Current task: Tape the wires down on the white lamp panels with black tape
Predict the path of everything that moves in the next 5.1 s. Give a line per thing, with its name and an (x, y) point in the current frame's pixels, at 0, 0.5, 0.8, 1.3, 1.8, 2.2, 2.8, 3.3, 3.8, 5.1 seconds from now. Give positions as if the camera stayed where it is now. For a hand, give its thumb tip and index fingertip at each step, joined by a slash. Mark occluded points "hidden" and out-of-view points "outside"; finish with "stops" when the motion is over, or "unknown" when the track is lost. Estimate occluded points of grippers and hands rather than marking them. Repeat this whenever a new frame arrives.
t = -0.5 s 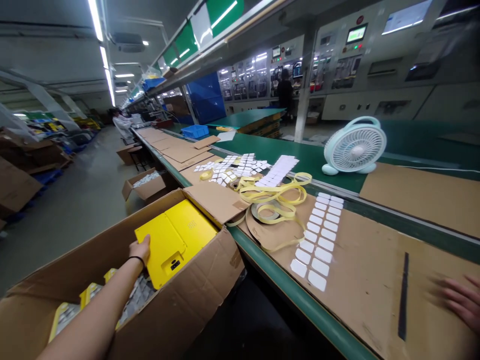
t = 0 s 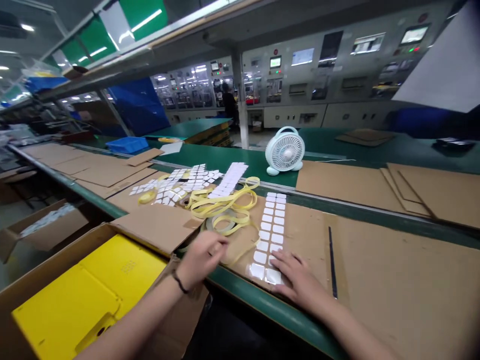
clear sheet of white adhesive pads: (271, 236) (301, 248) (309, 279) (309, 274) (306, 273) (305, 274) (303, 275) (302, 273) (303, 273) (310, 277)
left hand: (228, 249)/(229, 245) (281, 240)/(280, 240) (313, 241)/(309, 232) (333, 233)/(331, 231) (329, 229)/(333, 237) (327, 230)/(325, 217) (326, 230)/(330, 224) (318, 220)/(319, 217) (316, 221)/(317, 219) (325, 236)/(325, 232)
right hand: (275, 286)/(269, 261) (319, 283)/(318, 286) (347, 356)/(347, 348) (333, 229)/(334, 235) (332, 230)/(334, 237) (330, 229)/(325, 234) (329, 230)/(324, 235) (333, 230)/(326, 225) (330, 231)/(322, 219) (324, 232)/(340, 211)

